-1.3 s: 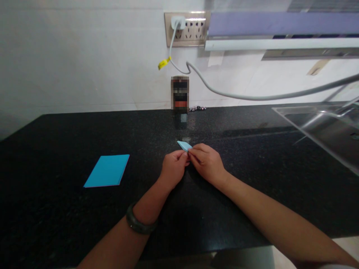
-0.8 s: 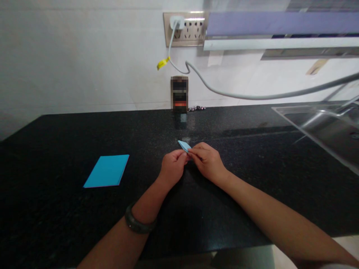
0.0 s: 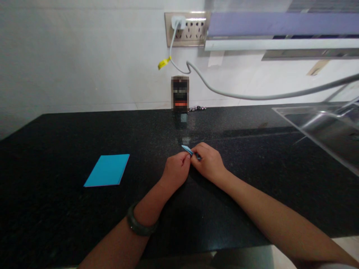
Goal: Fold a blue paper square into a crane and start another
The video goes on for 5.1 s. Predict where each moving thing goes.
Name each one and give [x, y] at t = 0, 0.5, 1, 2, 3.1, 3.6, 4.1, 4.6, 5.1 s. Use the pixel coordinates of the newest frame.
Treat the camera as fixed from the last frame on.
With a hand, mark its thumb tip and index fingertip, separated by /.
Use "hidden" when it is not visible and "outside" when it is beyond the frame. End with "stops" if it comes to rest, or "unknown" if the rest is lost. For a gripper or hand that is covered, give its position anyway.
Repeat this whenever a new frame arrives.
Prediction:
folded light blue paper crane: [188, 151] [189, 148] [192, 149] [190, 151] [182, 147] [181, 146] [183, 145] [182, 145] [184, 149]
left hand: [189, 155]/[193, 160] [188, 153]/[189, 150] [188, 153]/[192, 154] [191, 155]/[190, 156] [190, 152]/[189, 153] [186, 148]/[187, 152] stops
right hand: [194, 154]/[191, 154] [192, 151]/[191, 152] [191, 153]/[191, 153] [190, 150]/[191, 152] [189, 154]/[185, 151] [189, 157]/[183, 155] [190, 155]/[189, 154] [191, 154]/[191, 157] [192, 152]/[192, 153]

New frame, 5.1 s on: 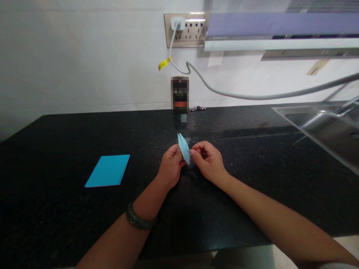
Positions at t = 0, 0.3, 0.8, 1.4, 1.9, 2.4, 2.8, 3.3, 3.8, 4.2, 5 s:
left hand: [187, 147]/[187, 151] [189, 149]/[191, 153] [187, 149]/[189, 155] [185, 149]/[188, 156] [184, 149]/[186, 156] [184, 149]/[185, 157] [185, 149]/[185, 157] [193, 152]/[191, 159] [191, 151]/[189, 156] [189, 150]/[188, 153] [187, 151]/[188, 153]
right hand: [192, 152]/[192, 152] [190, 153]/[192, 155] [190, 153]/[192, 156] [192, 154]/[189, 154] [191, 154]/[189, 156] [190, 153]/[190, 151] [189, 151]/[198, 149] [191, 154]/[197, 147] [191, 153]/[193, 148] [192, 153]/[192, 156] [194, 152]/[194, 150]

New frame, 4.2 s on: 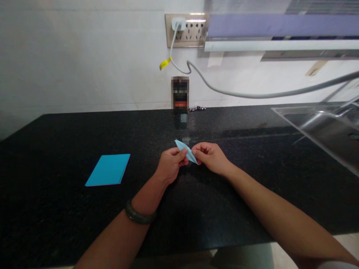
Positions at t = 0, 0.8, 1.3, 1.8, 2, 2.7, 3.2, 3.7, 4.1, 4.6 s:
folded light blue paper crane: [187, 152] [186, 150] [185, 146] [185, 149] [185, 150] [182, 146] [181, 147] [184, 149] stops

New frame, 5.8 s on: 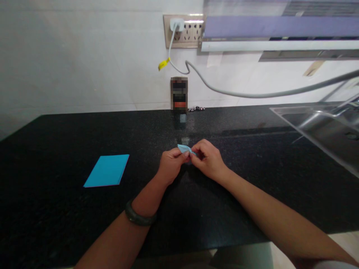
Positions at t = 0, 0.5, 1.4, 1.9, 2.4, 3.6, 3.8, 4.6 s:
folded light blue paper crane: [186, 149] [185, 150] [183, 148] [184, 148] [184, 149] [184, 151] [184, 150] [188, 157]
left hand: [191, 153]/[192, 154] [189, 152]/[189, 151] [189, 151]/[189, 150] [190, 152]/[190, 152] [190, 152]/[190, 153] [186, 148]/[185, 152] [186, 148]/[185, 151] [185, 160]/[188, 163]
right hand: [193, 154]/[193, 155] [192, 152]/[192, 155] [192, 152]/[190, 152] [190, 154]/[190, 153] [190, 154]/[192, 155] [187, 155]/[190, 153] [186, 157]/[189, 158] [193, 160]/[192, 164]

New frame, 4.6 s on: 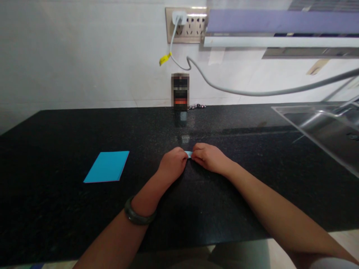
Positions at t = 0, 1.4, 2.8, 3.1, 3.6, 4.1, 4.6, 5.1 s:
folded light blue paper crane: [188, 154] [184, 146] [185, 145] [185, 144] [184, 146] stops
left hand: [185, 158]/[188, 161] [189, 149]/[184, 142] [191, 150]/[189, 147] [191, 150]/[190, 147] [188, 147]/[186, 150] [189, 148]/[185, 153] [188, 148]/[185, 152] [189, 148]/[185, 156]
right hand: [193, 158]/[192, 161] [192, 149]/[191, 147] [194, 149]/[189, 150] [193, 149]/[191, 153] [188, 153]/[189, 153] [186, 153]/[189, 155] [186, 153]/[191, 156] [186, 152]/[191, 151]

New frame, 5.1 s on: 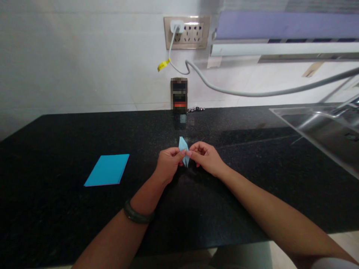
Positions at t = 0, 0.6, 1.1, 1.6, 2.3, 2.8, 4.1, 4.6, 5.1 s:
left hand: [188, 150]/[185, 159] [195, 156]/[194, 159] [191, 150]/[194, 155] [191, 152]/[193, 157] [189, 151]/[187, 151] [190, 152]/[189, 152] [192, 156]/[190, 155] [193, 156]/[191, 155] [192, 152]/[191, 152]
right hand: [186, 154]/[190, 154] [188, 152]/[190, 152] [191, 151]/[191, 152] [190, 150]/[190, 156] [189, 151]/[191, 153] [189, 150]/[190, 152] [193, 148]/[196, 144] [191, 155]/[190, 152] [191, 154]/[189, 151]

